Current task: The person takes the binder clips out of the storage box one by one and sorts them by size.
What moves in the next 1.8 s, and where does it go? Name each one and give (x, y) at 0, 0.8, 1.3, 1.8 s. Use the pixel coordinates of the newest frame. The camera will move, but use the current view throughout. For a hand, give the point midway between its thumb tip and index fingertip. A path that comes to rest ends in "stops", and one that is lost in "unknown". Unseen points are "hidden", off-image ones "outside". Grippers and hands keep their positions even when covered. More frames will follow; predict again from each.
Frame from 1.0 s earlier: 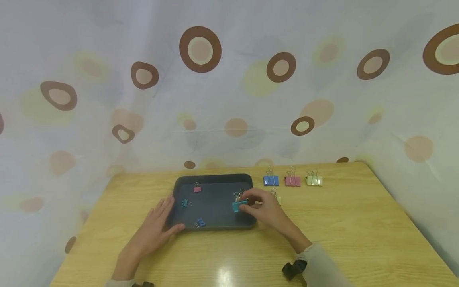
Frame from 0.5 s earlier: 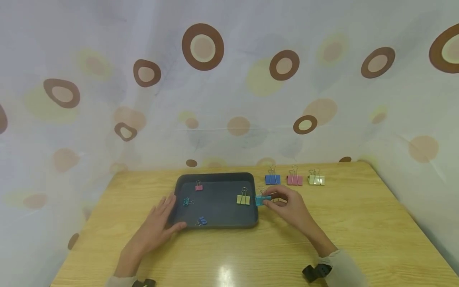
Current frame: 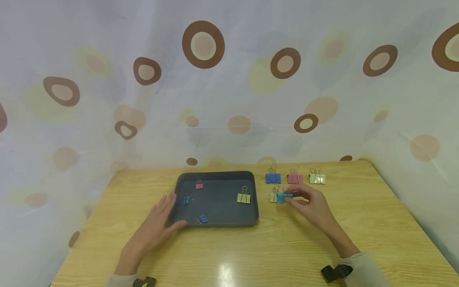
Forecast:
medium teal binder clip: (283, 197) (299, 196) stops
right hand: (288, 193) (303, 192) (304, 194) (310, 185)

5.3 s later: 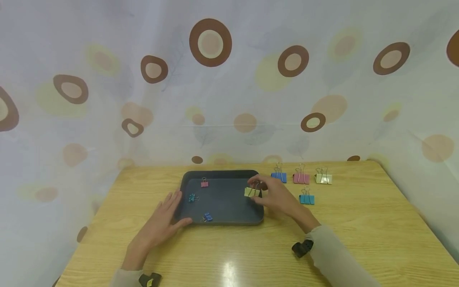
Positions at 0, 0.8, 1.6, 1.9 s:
medium yellow binder clip: (252, 192) (272, 192) (296, 187) (309, 186)
right hand: (254, 190) (275, 191) (300, 183) (312, 182)

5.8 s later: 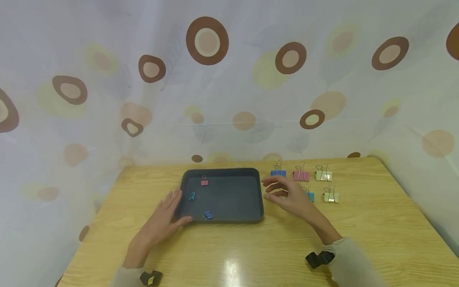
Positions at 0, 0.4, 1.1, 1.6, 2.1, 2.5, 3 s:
small blue binder clip: (208, 215) (208, 215) (208, 215) (208, 215) (209, 212) (217, 202) (236, 201)
right hand: (268, 187) (247, 193) (220, 204) (213, 211) (213, 211) (220, 203) (237, 201)

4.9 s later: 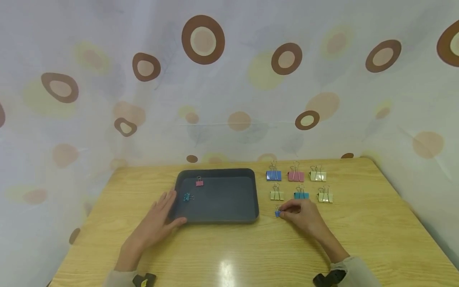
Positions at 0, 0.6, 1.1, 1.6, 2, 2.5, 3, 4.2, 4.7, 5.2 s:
small teal binder clip: (186, 196) (186, 196) (186, 196) (186, 196) (186, 196) (186, 196) (187, 196) (202, 190) (219, 191) (233, 194)
right hand: (282, 209) (284, 203) (262, 200) (232, 193) (215, 192) (201, 192) (194, 194) (208, 188) (224, 188) (237, 190)

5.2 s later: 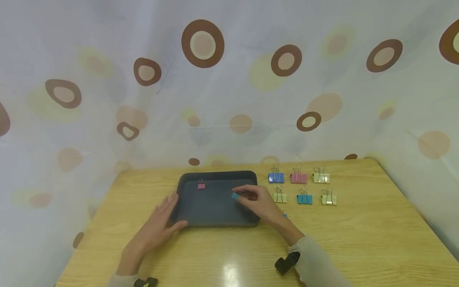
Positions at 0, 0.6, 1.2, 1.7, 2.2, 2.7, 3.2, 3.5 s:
small teal binder clip: (235, 196) (252, 202) (275, 202) (290, 205) (301, 209) (306, 216) stops
right hand: (239, 193) (258, 198) (279, 198) (294, 202) (306, 206) (310, 211) (312, 211) (313, 204)

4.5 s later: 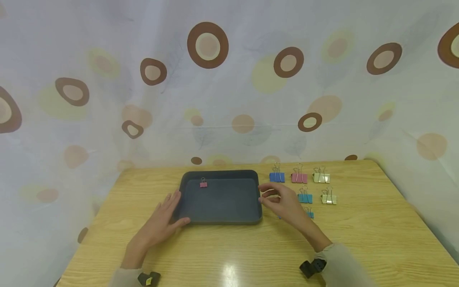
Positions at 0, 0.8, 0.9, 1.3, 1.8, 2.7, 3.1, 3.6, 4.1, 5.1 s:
small pink binder clip: (204, 184) (204, 184) (204, 184) (204, 184) (204, 184) (201, 187) (201, 187) (206, 184) (212, 185) (233, 194)
right hand: (263, 192) (230, 183) (227, 183) (215, 182) (212, 182) (207, 185) (207, 185) (212, 182) (217, 183) (239, 193)

